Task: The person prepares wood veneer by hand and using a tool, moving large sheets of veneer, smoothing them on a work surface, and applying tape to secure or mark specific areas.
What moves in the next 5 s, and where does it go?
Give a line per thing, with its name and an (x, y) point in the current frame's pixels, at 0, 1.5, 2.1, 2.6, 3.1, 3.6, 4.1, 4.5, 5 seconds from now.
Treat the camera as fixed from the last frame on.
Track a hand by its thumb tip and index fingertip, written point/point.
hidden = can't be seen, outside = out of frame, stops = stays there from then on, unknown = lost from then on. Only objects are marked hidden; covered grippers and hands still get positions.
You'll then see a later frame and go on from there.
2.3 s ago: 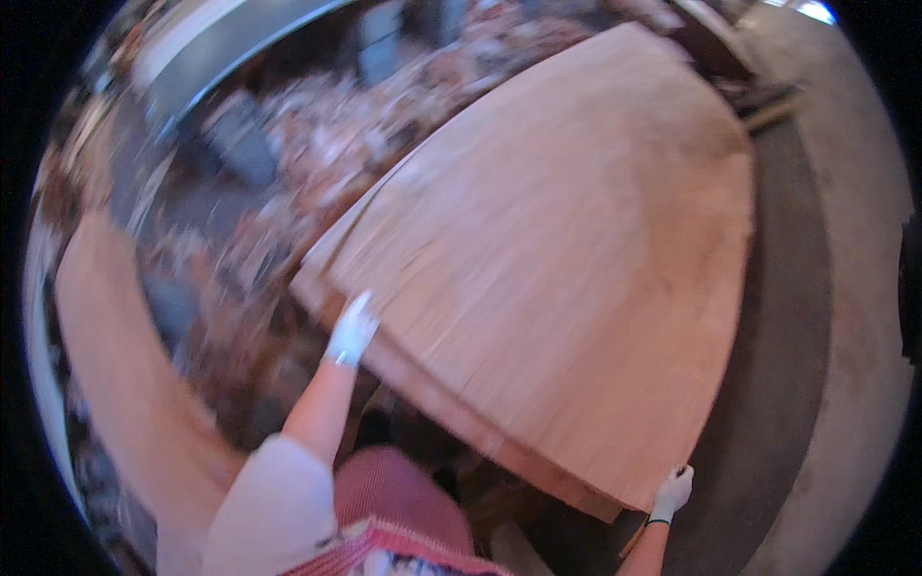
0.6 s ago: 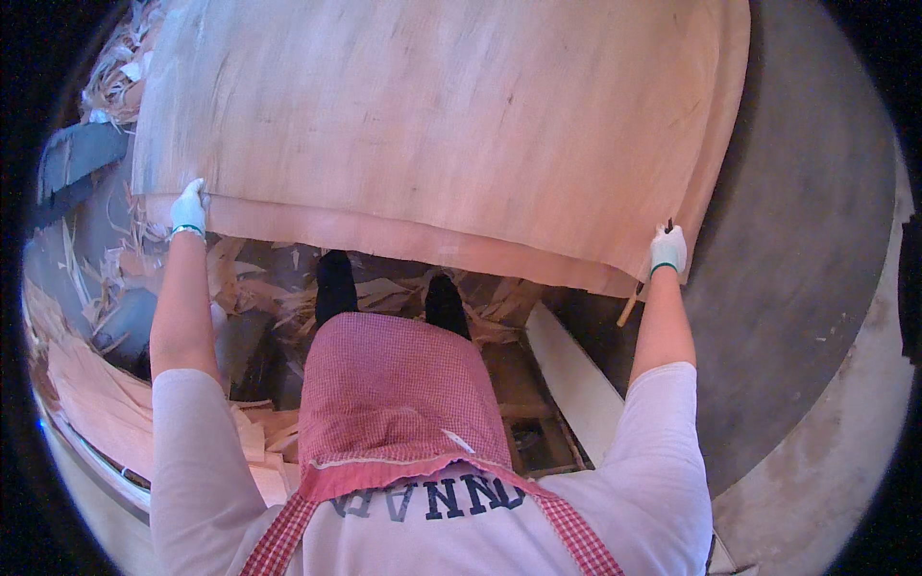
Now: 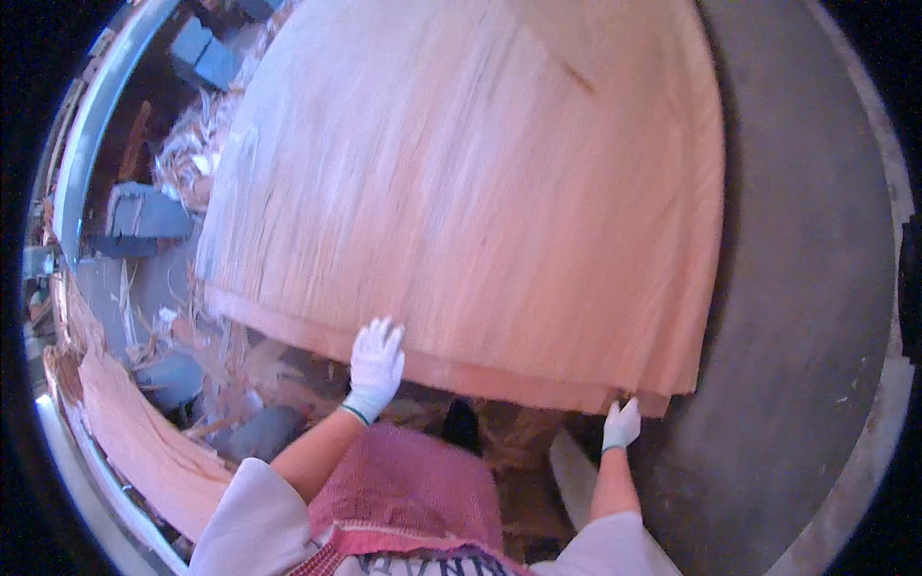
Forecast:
long bamboo pole: (622, 397) (320, 151) (243, 202) (149, 250) (109, 243) (131, 248) (154, 293) (145, 270) (145, 273)
small black knife: hidden (294, 425) (295, 348) (190, 305) (119, 309) (105, 304) (142, 346) (148, 286) (138, 319)
left hand: (398, 354)/(399, 328) (328, 235)/(346, 259) (214, 424)/(216, 420) (152, 428)/(152, 427) (108, 401)/(108, 402) (95, 400)/(92, 396) (83, 421)/(84, 416) (125, 425)/(126, 423) (116, 437)/(118, 439)
right hand: (616, 401)/(630, 400) (277, 389)/(288, 398) (276, 347)/(288, 354) (176, 243)/(177, 256) (112, 269)/(115, 276) (99, 293)/(101, 299) (133, 308)/(134, 314) (139, 251)/(144, 253) (131, 300)/(134, 305)

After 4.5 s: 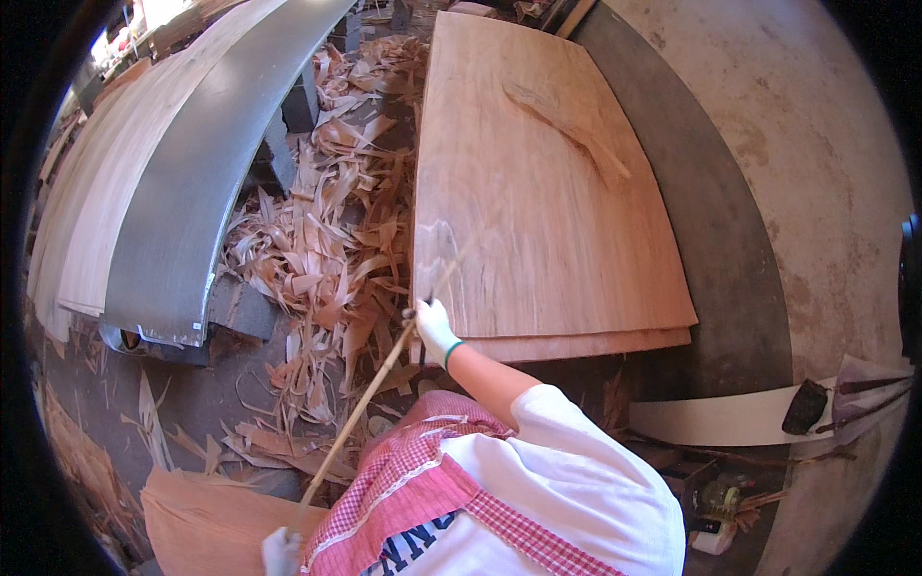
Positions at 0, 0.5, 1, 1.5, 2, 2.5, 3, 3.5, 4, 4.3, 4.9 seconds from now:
long bamboo pole: (418, 317) (413, 321) (439, 314) (387, 291) (405, 301) (433, 307) (339, 243) (386, 325) (369, 312) (366, 306) (283, 291)
small black knife: (425, 331) (391, 372) (439, 339) (401, 264) (400, 311) (433, 328) (330, 282) hidden hidden hidden hidden
small veneer scrap: (569, 127) (581, 132) (583, 134) (577, 125) (586, 125) (588, 135) (374, 21) (367, 72) hidden hidden hidden
left hand: (294, 539)/(291, 537) (289, 557)/(290, 560) (304, 528)/(311, 533) (353, 480)/(351, 482) (294, 545)/(300, 546) (292, 515)/(285, 510) unknown
right hand: (418, 298)/(413, 302) (381, 353)/(377, 362) (424, 322)/(418, 332) (388, 261)/(394, 262) (388, 304)/(388, 310) (423, 305)/(419, 311) (320, 283)/(328, 280) (375, 388)/(375, 379) (354, 372)/(361, 376) (352, 363)/(360, 368) (282, 275)/(280, 286)

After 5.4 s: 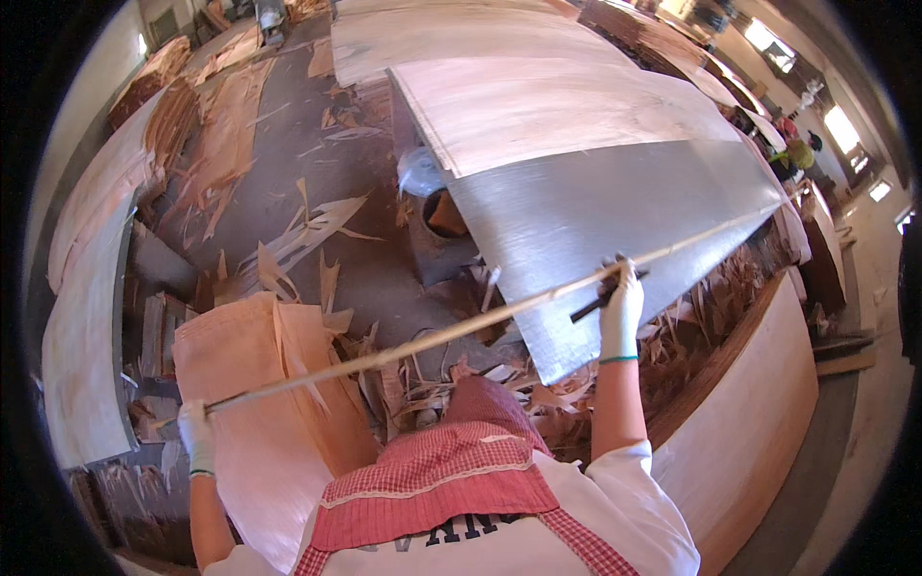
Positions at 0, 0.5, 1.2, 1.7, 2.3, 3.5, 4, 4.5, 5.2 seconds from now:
long bamboo pole: (533, 302) (453, 91) (508, 69) (412, 105) (410, 96) hidden (477, 256) (494, 261) (514, 289)
small black knife: (605, 298) (461, 200) (465, 101) (440, 90) (470, 110) (512, 158) (547, 229) (482, 293) (495, 324)
large veneer sheet with hole: (576, 104) (576, 104) (537, 87) (542, 85) (519, 91) (508, 72) (533, 86) (564, 110) (573, 111)
left hand: (201, 414)/(200, 409) (296, 201)/(285, 204) (430, 117)/(425, 122) (419, 128)/(413, 131) (425, 105)/(425, 114) (386, 74)/(392, 77) (411, 87)/(412, 90) (406, 88)/(404, 88) (435, 148)/(448, 134)
right hand: (629, 261)/(617, 255) (477, 176)/(465, 179) (460, 98)/(467, 101) (433, 88)/(439, 95) (465, 104)/(464, 113) (505, 155)/(505, 166) (545, 221)/(547, 234) (479, 292)/(485, 302) (496, 318)/(496, 333)

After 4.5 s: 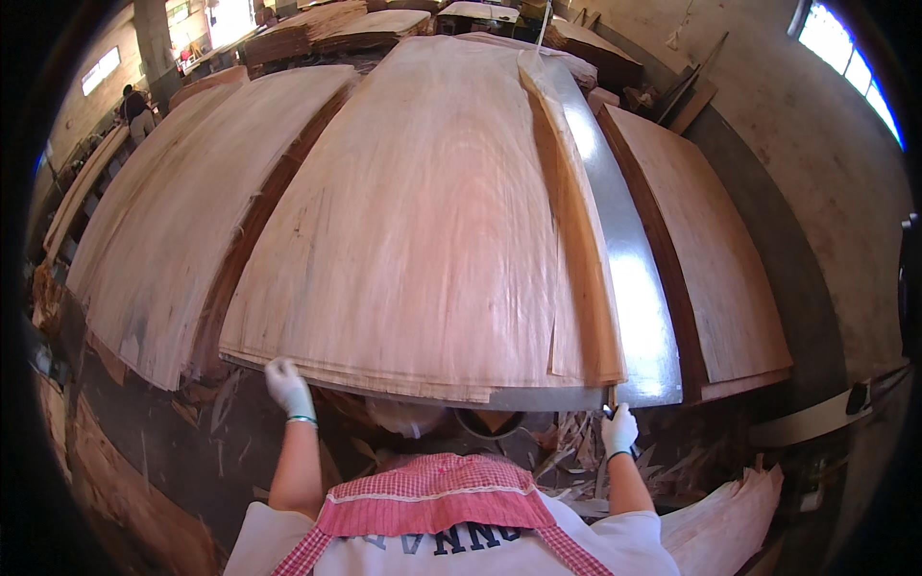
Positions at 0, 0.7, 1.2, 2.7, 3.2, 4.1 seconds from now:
long bamboo pole: (611, 396) (643, 393) (616, 267) (338, 166) stops
small black knife: (608, 412) (641, 413) (621, 394) (457, 398) (625, 549) outside
large veneer sheet with hole: (439, 202) (460, 199) (481, 203) (619, 214) stops
left hand: (287, 360)/(283, 360) (420, 383)/(408, 357) (416, 375)/(408, 350) (584, 553)/(577, 568) (631, 521)/(621, 532) (648, 564)/(636, 568)
right hand: (606, 414)/(619, 413) (639, 411)/(646, 414) (612, 392)/(610, 396) (454, 412)/(437, 400) (625, 541)/(623, 543) outside

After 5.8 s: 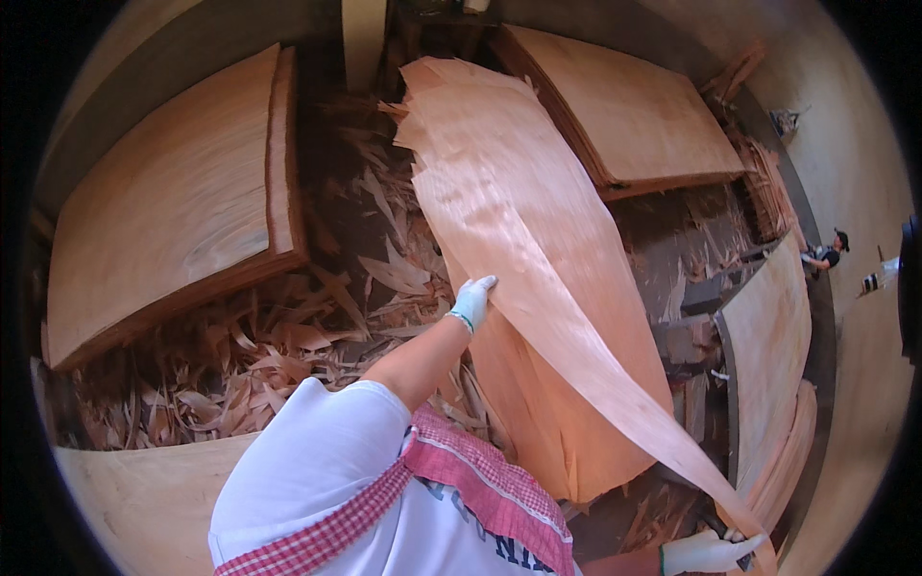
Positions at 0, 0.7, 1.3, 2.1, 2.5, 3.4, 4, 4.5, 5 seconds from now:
small black knife: (728, 544) (646, 210) (203, 279) (65, 372) hidden hidden hidden (128, 539) (168, 531)
narrow pink veneer strip: (540, 295) (272, 207) (187, 500) (149, 516) hidden (156, 561) (154, 533) (267, 471) (267, 471)
left hand: (493, 275)/(493, 275) (130, 307)/(128, 291) unknown
right hand: (764, 541)/(755, 531) (674, 149)/(660, 151) (170, 281)/(175, 281) (64, 382)/(66, 381) unknown

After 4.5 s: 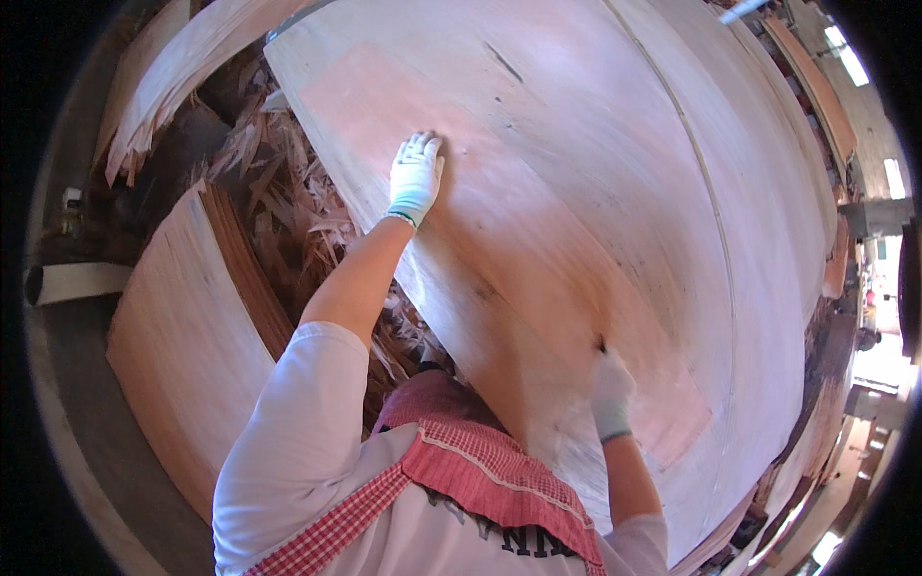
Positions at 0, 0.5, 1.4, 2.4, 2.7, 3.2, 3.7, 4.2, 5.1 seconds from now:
small black knife: (602, 347) (466, 202) (682, 459) (492, 166) (595, 266) (658, 344) (651, 465) (705, 421) hidden
left hand: (442, 159)/(439, 137) (435, 159)/(441, 139) (587, 334)/(599, 320) (445, 166)/(441, 128) (448, 167)/(442, 137) (638, 355)/(654, 324) (651, 432)/(666, 411) (647, 436)/(662, 418) (486, 224)/(487, 217)
right hand: (597, 362)/(602, 362) (467, 217)/(474, 222) (680, 462)/(681, 459) (447, 161)/(449, 159) (595, 271)/(601, 267) (662, 354)/(668, 352) (647, 469)/(650, 470) (696, 426)/(699, 423) unknown

